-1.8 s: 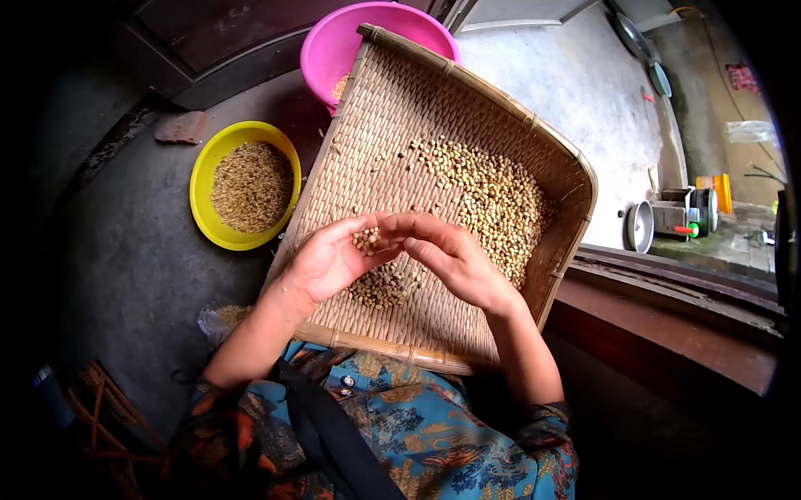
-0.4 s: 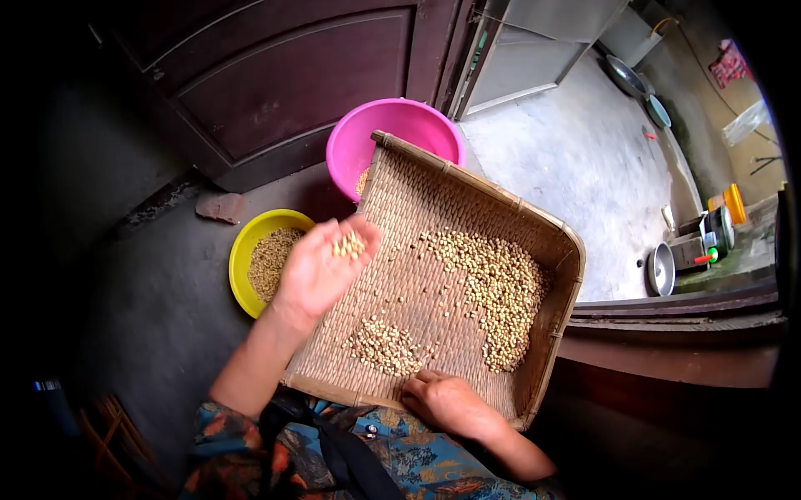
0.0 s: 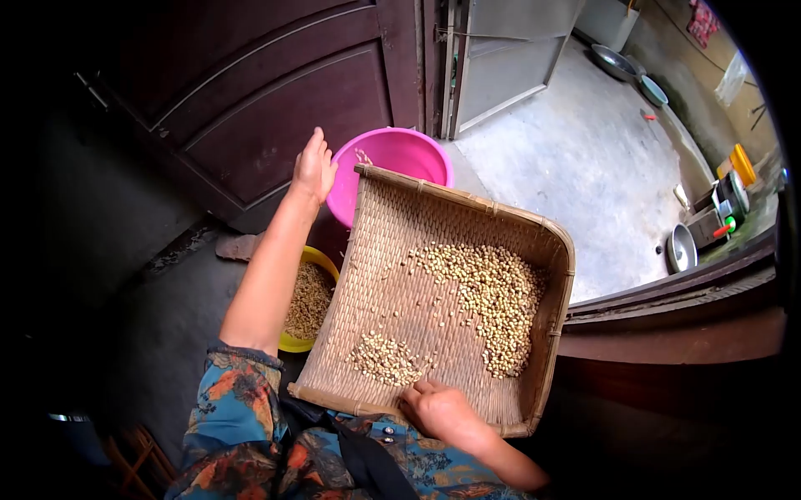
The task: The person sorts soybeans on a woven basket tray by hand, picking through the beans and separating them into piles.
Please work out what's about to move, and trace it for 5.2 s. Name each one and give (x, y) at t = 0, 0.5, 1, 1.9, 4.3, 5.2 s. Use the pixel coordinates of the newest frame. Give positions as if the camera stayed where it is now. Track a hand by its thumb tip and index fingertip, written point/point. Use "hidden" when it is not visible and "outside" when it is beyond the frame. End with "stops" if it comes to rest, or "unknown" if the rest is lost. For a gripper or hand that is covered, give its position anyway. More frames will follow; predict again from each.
woven bamboo basket tray: (432, 300) (430, 303) (405, 292) (434, 282) (449, 284) (446, 281)
pink plastic bucket: (386, 162) (386, 162) (386, 162) (344, 227) (357, 225) (356, 224)
left hand: (319, 127)/(321, 138) (359, 263)/(363, 263) (363, 246)/(358, 257) (353, 274)/(354, 271) (395, 263)/(389, 252) (393, 261)/(390, 252)
right hand: (412, 406)/(415, 400) (424, 414)/(430, 408) (392, 384)/(402, 383) (387, 359)/(388, 373) (394, 367)/(399, 370) (390, 363)/(396, 371)

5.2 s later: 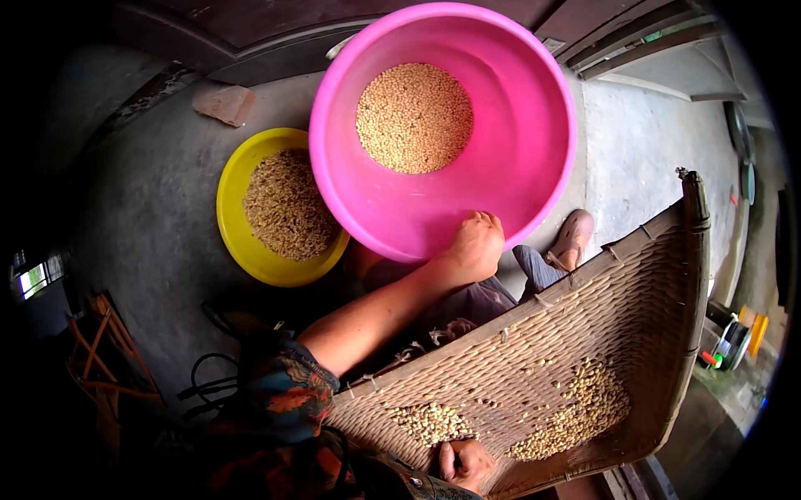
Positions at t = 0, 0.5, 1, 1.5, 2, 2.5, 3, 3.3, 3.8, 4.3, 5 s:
woven bamboo basket tray: (557, 369) (539, 375) (523, 386) (508, 414) (531, 395) (511, 401) (530, 403) (534, 404) (531, 405) (534, 395) (535, 376)
pink plastic bucket: (443, 132) (437, 129) (583, 127) stops
left hand: (486, 244)/(485, 223) (458, 247)/(460, 235) (471, 295)/(475, 288) (373, 422)/(399, 388) (381, 437)/(395, 404) (348, 447)/(335, 411) unknown
right hand: (444, 443)/(447, 452) (442, 451)/(442, 460) (436, 461)/(441, 464) (396, 486)/(412, 485) outside outside outside/(482, 496) outside/(483, 492) (470, 496)/(484, 487) (468, 492)/(480, 483) (466, 496)/(473, 482)

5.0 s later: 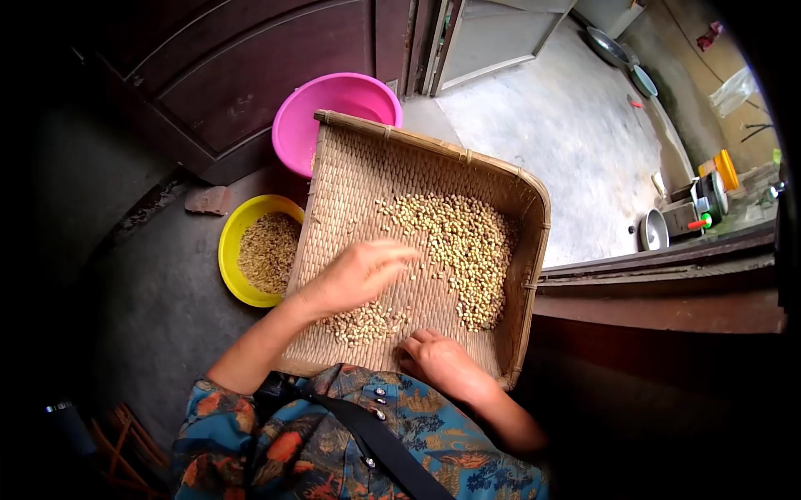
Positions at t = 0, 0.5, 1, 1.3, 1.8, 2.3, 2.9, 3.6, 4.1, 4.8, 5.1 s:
left hand: (399, 269)/(416, 252) (367, 299)/(377, 270) (330, 253)/(342, 241) (337, 240)/(347, 230) (362, 245)/(363, 237) (386, 230)/(387, 224) (388, 231)/(391, 225) (385, 234)/(388, 232) (383, 237)/(386, 234) (297, 104)/(303, 83) (334, 222)/(337, 215)
right hand: (404, 359)/(406, 346) (392, 244)/(401, 201) (355, 291)/(361, 242) (417, 265)/(418, 248) (424, 270)/(427, 263) (418, 236)/(416, 228) (405, 235)/(402, 226) (396, 239)/(399, 238) (391, 241)/(396, 237) (343, 105)/(342, 88) (410, 227)/(408, 222)

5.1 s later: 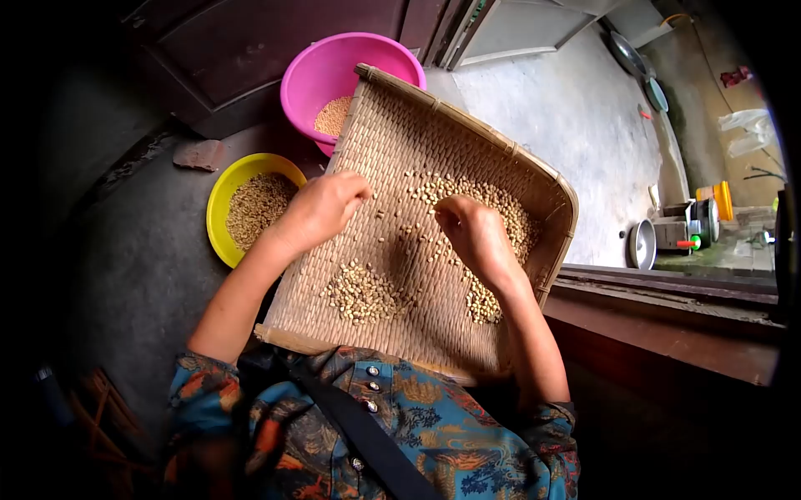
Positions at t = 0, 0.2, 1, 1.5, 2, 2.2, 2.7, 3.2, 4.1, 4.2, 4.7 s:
handful of soybeans: hidden hidden hidden hidden (378, 255) (359, 251) (344, 225) (329, 218) (376, 258) (379, 263) (382, 264)
left hand: (360, 200)/(364, 191) (376, 238)/(374, 233) (382, 245)/(383, 238) (381, 243)/(382, 237) (366, 231)/(377, 239) (353, 230)/(365, 236) (334, 204)/(349, 205) (320, 194)/(333, 196) (375, 240)/(389, 241) (378, 246)/(391, 247) (381, 247)/(395, 248)
right hand: (443, 215)/(441, 209) (432, 230)/(431, 220) (416, 237)/(416, 233) (427, 225)/(427, 224) (417, 247)/(421, 246) (409, 255)/(412, 250) (397, 240)/(389, 219) (375, 252)/(366, 233) (442, 225)/(440, 218) (433, 226)/(433, 218) (423, 205)/(426, 200)

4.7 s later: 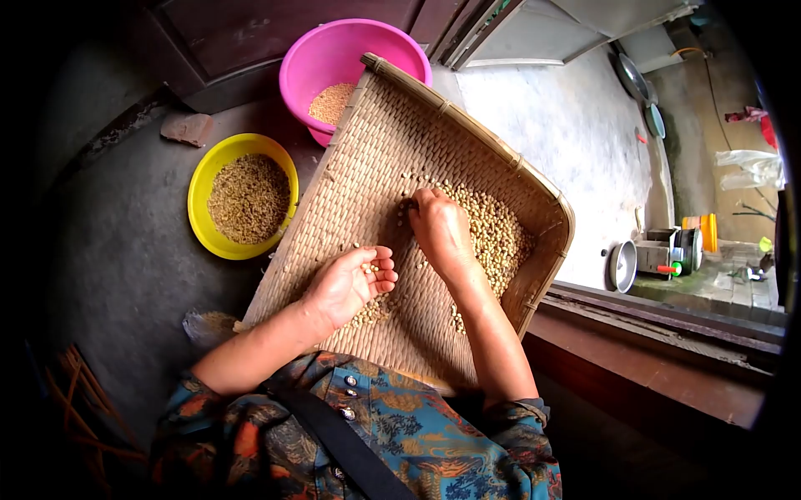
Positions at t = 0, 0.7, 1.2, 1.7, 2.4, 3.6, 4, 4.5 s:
handful of soybeans: (370, 267) (378, 261) (375, 262) (367, 252) (364, 253) (365, 254) (367, 253) (372, 237)
left hand: (371, 251)/(386, 253) (374, 243)/(394, 243) (371, 243)/(389, 245) (361, 235)/(383, 235) (358, 233)/(377, 234) (358, 234)/(373, 235) (361, 233)/(377, 235) (368, 218)/(386, 216)
right hand: (419, 209)/(422, 205) (449, 212)/(447, 207) (420, 207)/(421, 198) (411, 195)/(408, 189) (401, 221)/(405, 213) (455, 189)/(453, 187) (440, 184)/(441, 183) (441, 180)/(442, 170)

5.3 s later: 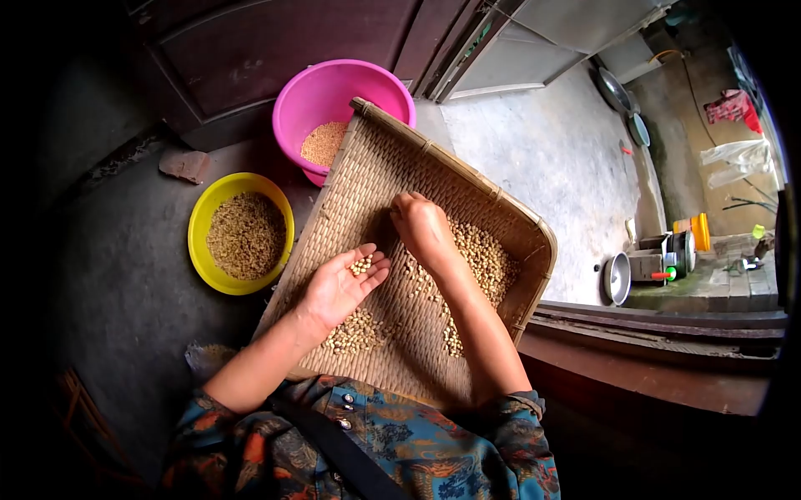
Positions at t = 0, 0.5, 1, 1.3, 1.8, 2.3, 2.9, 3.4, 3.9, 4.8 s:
handful of soybeans: (360, 265) (356, 271) (372, 316) (375, 326) (370, 316) (378, 313) (375, 301) stops
left hand: (354, 251)/(371, 246) (351, 257)/(366, 252) (375, 302)/(388, 303) (379, 313)/(392, 310) (368, 297)/(385, 297) (378, 298)/(392, 301) (372, 285)/(389, 284) stops
right hand: (401, 212)/(402, 208) (390, 240)/(389, 232) (429, 244)/(428, 237) (377, 258)/(379, 248) (393, 305)/(389, 295) (431, 253)/(429, 247) (433, 264)/(432, 253) (414, 254)/(419, 248) (426, 278)/(426, 272) (410, 278)/(416, 275)

